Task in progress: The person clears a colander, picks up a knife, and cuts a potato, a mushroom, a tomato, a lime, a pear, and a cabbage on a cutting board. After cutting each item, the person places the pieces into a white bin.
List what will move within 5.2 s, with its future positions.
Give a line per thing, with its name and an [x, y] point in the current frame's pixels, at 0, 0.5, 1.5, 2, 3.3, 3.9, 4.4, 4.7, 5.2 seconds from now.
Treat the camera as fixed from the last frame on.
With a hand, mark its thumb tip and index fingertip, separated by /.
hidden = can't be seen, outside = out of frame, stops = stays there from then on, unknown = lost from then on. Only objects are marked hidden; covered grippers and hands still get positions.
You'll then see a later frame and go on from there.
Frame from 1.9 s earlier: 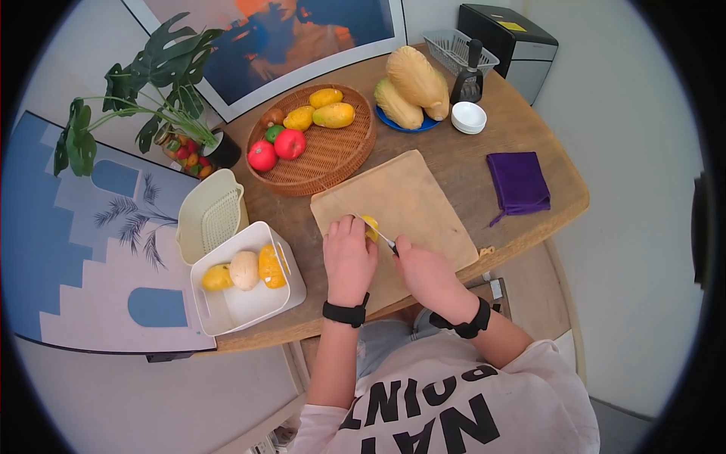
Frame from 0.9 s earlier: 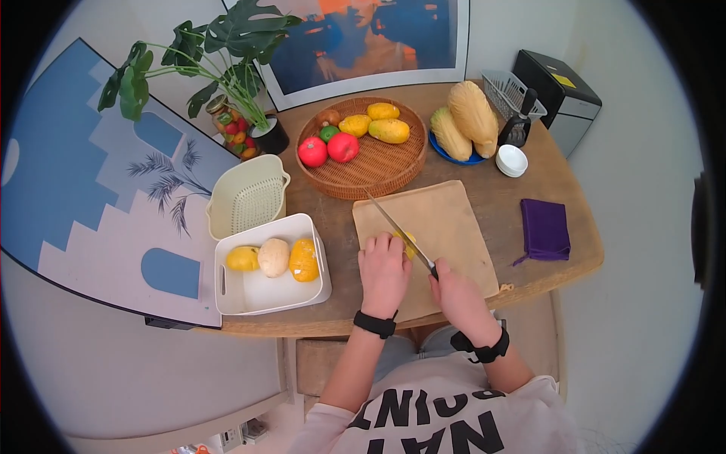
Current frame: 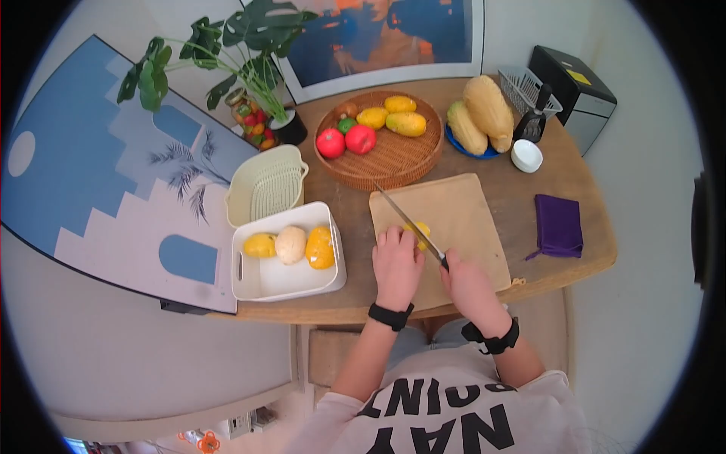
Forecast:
kitchen knife with black handle: [415, 228] [414, 232] [414, 235] [407, 233] [447, 222] [449, 223] [446, 223] [445, 223] [440, 221]
yellow potato: [416, 236] [414, 236] [411, 237] [412, 237] [406, 270] [354, 255] [259, 269] stops
left hand: [415, 251]/[412, 244] [413, 252]/[410, 246] [411, 252]/[407, 248] [412, 255]/[407, 247] [419, 245]/[403, 232] [391, 260]/[365, 239] [391, 265]/[383, 246] [417, 269]/[407, 243] [397, 266]/[387, 250]
right hand: [442, 268]/[451, 265] [441, 275]/[449, 271] [441, 273]/[450, 269] [439, 276]/[449, 272] [463, 255]/[471, 253] [464, 255]/[472, 253] [462, 255]/[470, 253] [461, 256]/[469, 252] [460, 255]/[468, 247]

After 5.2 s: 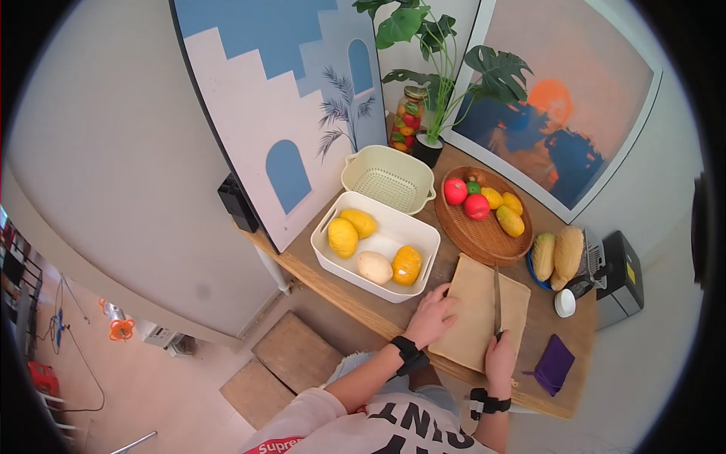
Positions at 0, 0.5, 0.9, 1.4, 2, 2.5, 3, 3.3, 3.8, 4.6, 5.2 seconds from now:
long yellow-green speckled potato: [510, 221] [510, 221] [510, 221] [512, 224] [516, 283] [489, 315] stops
left hand: [454, 317]/[455, 301] [441, 301]/[445, 297] [509, 292]/[521, 270] [514, 228]/[524, 223] [513, 297]/[525, 275] [488, 331]/[500, 315] [490, 321]/[496, 310] [489, 312]/[491, 301] [490, 313]/[491, 303] [487, 316]/[489, 308] [483, 322]/[485, 316]
right hand: [494, 339]/[502, 337] [498, 348]/[505, 347] [497, 346]/[503, 348] [499, 347]/[505, 347] [501, 346]/[504, 349] [497, 346]/[502, 349] [499, 353]/[505, 351] [497, 350]/[504, 346] [492, 347]/[497, 348] [497, 346]/[503, 342] [495, 350]/[501, 350]

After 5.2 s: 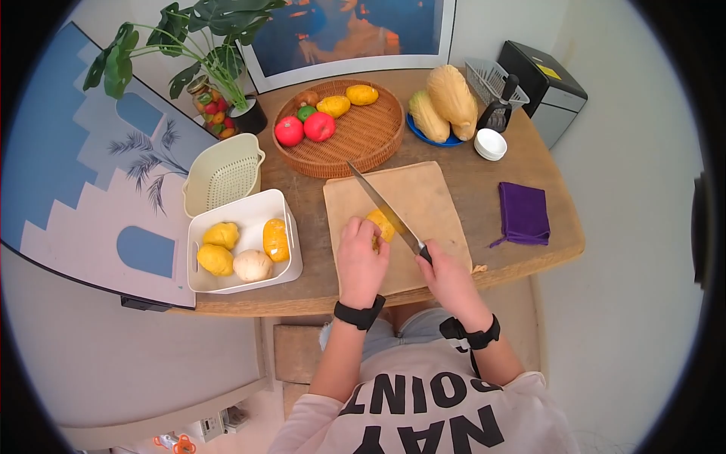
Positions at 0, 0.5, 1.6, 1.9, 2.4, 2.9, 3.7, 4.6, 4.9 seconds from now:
kitchen knife with black handle: [392, 217] [385, 217] [404, 206] [400, 204] [394, 212] [389, 221] [434, 196] [423, 215] [417, 215]
long yellow-green speckled potato: [378, 227] [378, 228] [399, 216] [395, 216] [395, 216] [394, 217] [401, 221] [389, 229] [389, 229]
left hand: [382, 241]/[376, 235] [380, 241]/[376, 237] [391, 231]/[385, 222] [393, 235]/[387, 233] [388, 242]/[383, 238] [383, 242]/[380, 239] [380, 229]/[407, 211] [390, 240]/[386, 216] [394, 240]/[391, 224]
right hand: [420, 259]/[428, 254] [415, 259]/[424, 253] [425, 252]/[436, 249] [425, 251]/[435, 246] [421, 259]/[430, 252] [421, 266]/[431, 261] [450, 244]/[458, 239] [441, 258]/[448, 253] [436, 258]/[443, 253]

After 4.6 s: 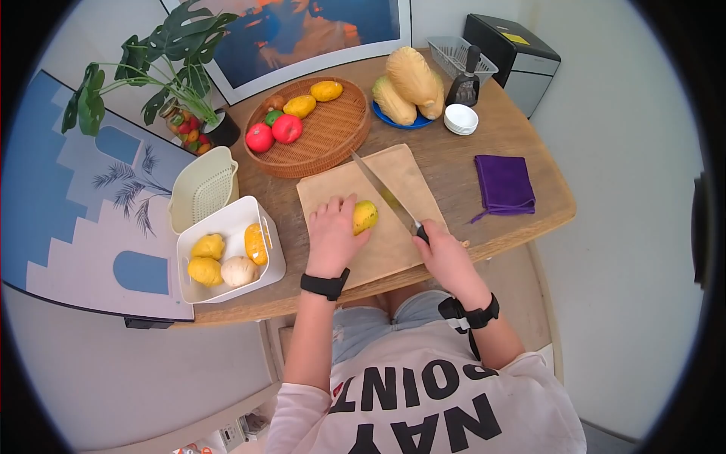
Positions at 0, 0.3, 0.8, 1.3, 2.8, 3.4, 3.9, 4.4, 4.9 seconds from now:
kitchen knife with black handle: [391, 200] [385, 201] [368, 202] [365, 203] [352, 206] [360, 206] [347, 208] stops
left hand: [362, 229]/[355, 205] [366, 228]/[359, 213] [363, 222]/[354, 210] [359, 222]/[348, 212] [352, 231]/[344, 224] [351, 232]/[342, 224] [347, 228]/[341, 226] stops
right hand: [415, 240]/[423, 235] [409, 241]/[416, 234] [399, 239]/[406, 230] [392, 243]/[401, 236] [384, 243]/[394, 238] [389, 247]/[400, 242] [381, 248]/[391, 242] stops

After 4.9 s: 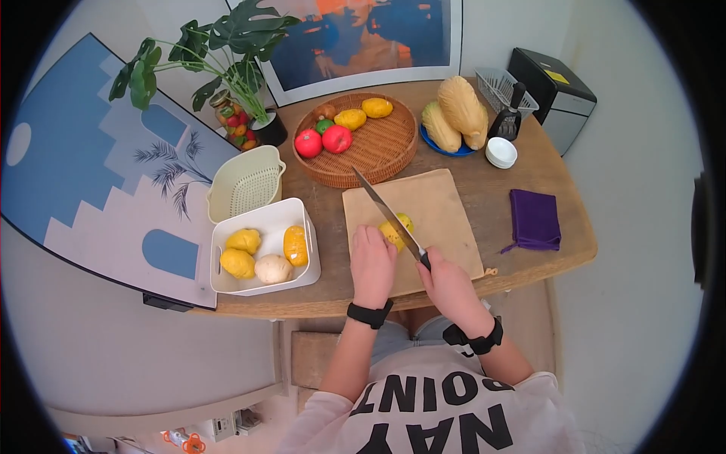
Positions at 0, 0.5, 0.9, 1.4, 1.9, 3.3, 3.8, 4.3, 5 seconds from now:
kitchen knife with black handle: [394, 221] [388, 226] [390, 221] [401, 227] [406, 226] [413, 216] [406, 218] [408, 222] [410, 213]
left hand: [385, 242]/[380, 239] [387, 246]/[379, 240] [387, 246]/[380, 241] [391, 254]/[377, 226] [395, 251]/[391, 222] [401, 242]/[395, 233] [400, 242]/[393, 234] [400, 241]/[393, 238] [396, 242]/[390, 241]

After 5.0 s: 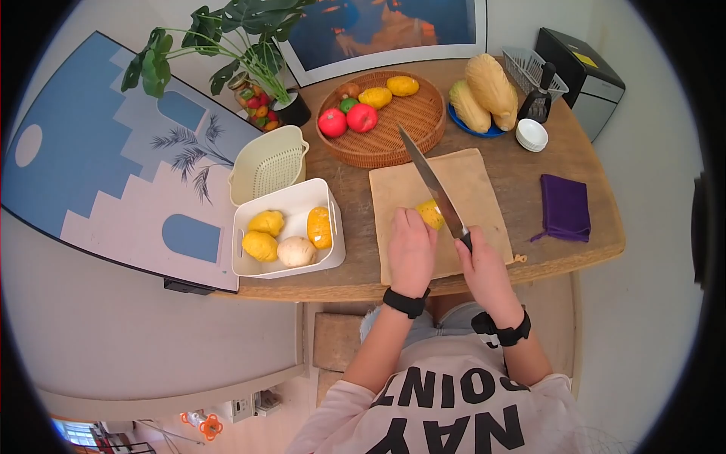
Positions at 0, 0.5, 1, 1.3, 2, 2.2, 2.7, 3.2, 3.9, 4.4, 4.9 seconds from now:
kitchen knife with black handle: [439, 195] [432, 208] [431, 209] [433, 209] [424, 210] [420, 212] [424, 208] [422, 210] [421, 216] stops
right hand: [456, 245]/[467, 243] [455, 250]/[465, 247] [453, 251]/[464, 247] [454, 252]/[466, 250] [448, 254]/[460, 250] [445, 258]/[458, 255] [448, 254]/[461, 251] [447, 258]/[459, 254] [447, 260]/[460, 256] stops

